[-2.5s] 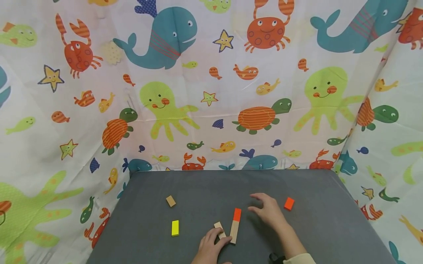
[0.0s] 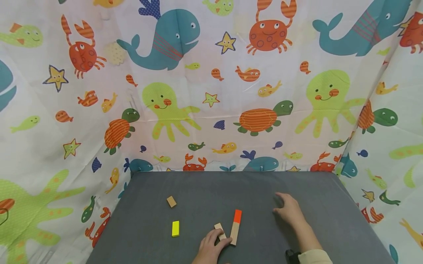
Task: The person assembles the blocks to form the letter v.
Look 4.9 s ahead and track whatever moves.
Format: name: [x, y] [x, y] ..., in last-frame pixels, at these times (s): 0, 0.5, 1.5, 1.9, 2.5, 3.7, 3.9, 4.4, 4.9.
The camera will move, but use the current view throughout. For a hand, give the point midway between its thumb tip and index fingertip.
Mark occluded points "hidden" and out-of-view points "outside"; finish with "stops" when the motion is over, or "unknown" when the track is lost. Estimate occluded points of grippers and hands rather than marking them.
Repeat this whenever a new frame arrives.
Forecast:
orange block: [290, 205] [290, 205] [286, 202] [280, 198] [267, 198] [253, 197] [250, 198] [247, 196] [243, 198]
right hand: [276, 200] [285, 203] [286, 201] [279, 198] [267, 197] [253, 196] [251, 197] [246, 196] [243, 197]

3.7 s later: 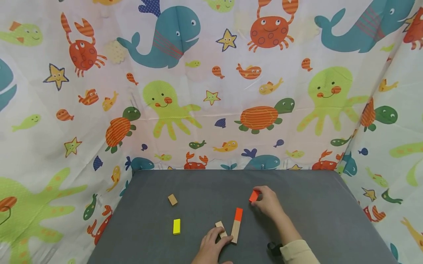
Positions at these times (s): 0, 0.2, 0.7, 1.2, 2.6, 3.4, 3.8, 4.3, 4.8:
orange block: [254, 196] [251, 196] [247, 195] [244, 197] [241, 204] stops
right hand: [254, 195] [252, 195] [247, 194] [244, 196] [240, 202] [240, 198] [239, 203] stops

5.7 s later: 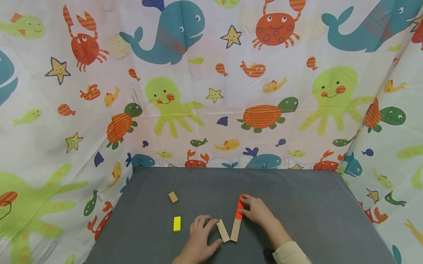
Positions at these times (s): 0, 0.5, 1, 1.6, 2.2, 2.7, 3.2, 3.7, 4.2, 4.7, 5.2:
yellow block: [177, 224] [177, 224] [177, 224] [178, 223] [185, 220] [190, 216] [195, 211] [201, 207] [207, 206] [211, 206] [214, 207]
left hand: [222, 228] [198, 216] [184, 216] [183, 221] [191, 217] [196, 214] [200, 208] [206, 204] [211, 204] [215, 203] [218, 205]

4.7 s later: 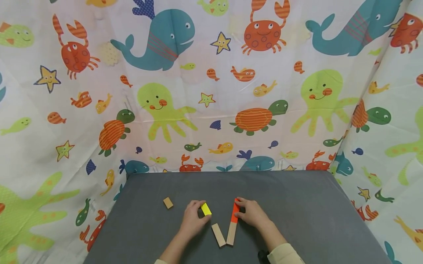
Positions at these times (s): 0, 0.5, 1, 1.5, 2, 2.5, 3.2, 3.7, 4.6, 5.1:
yellow block: [206, 210] [209, 211] [211, 215] [211, 216] stops
left hand: [210, 207] [213, 208] [216, 213] [216, 215] [217, 216] [216, 216] [214, 213] [207, 208] [193, 203] [185, 199]

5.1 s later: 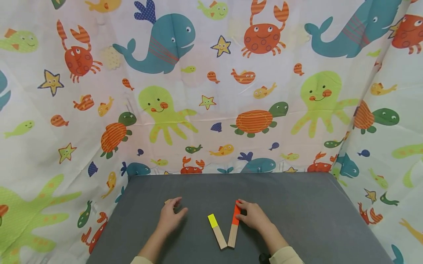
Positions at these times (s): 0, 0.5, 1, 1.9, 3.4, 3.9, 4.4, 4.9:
short plain wooden block: [167, 202] [167, 202] [167, 202] [170, 204] [179, 201] [185, 200] [192, 200] [198, 200]
left hand: [186, 201] [183, 196] [177, 196] [172, 201] [183, 199] [188, 198] [196, 198] [202, 199]

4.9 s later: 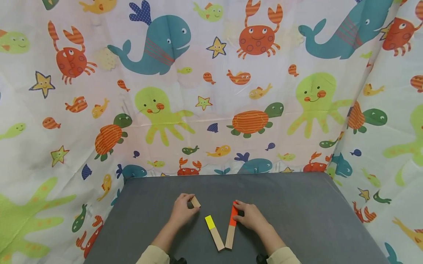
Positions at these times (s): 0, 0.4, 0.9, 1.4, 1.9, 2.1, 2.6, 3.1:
short plain wooden block: [195, 202] [200, 203] [204, 205] [205, 209] stops
left hand: [199, 200] [204, 201] [208, 203] [208, 206] stops

